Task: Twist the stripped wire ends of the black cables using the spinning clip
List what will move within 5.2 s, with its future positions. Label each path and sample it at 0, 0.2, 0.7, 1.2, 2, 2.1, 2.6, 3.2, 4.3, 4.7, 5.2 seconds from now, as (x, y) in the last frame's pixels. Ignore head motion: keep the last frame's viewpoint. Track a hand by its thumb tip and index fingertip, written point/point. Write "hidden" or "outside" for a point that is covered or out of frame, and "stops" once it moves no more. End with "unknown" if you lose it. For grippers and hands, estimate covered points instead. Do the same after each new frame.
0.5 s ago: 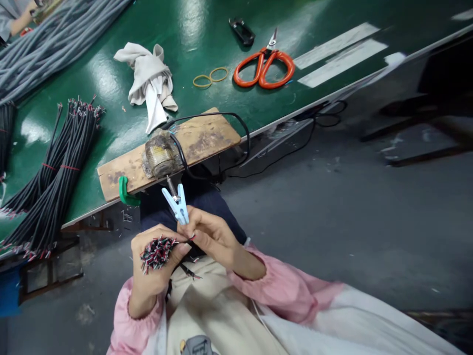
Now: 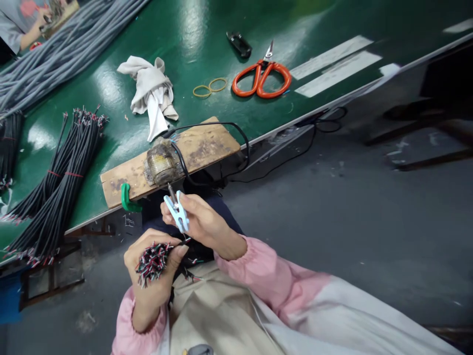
left hand: (183, 242)/(181, 247) (183, 238)/(182, 243) (182, 250)/(184, 253) (187, 252)/(184, 257) (180, 244)/(183, 249) (180, 244)/(183, 248) (183, 244)/(186, 250) (178, 241)/(183, 244) (181, 235)/(183, 240) (183, 243)/(190, 249) (183, 244)/(178, 251)
right hand: (177, 194)/(167, 214) (179, 193)/(170, 217) (186, 227)/(183, 231) (185, 245)/(178, 250) (184, 236)/(176, 241) (183, 237)/(175, 242) (184, 237)/(176, 244) (182, 236)/(181, 242) (182, 190)/(167, 217) (201, 229)/(191, 233) (196, 239)/(195, 247)

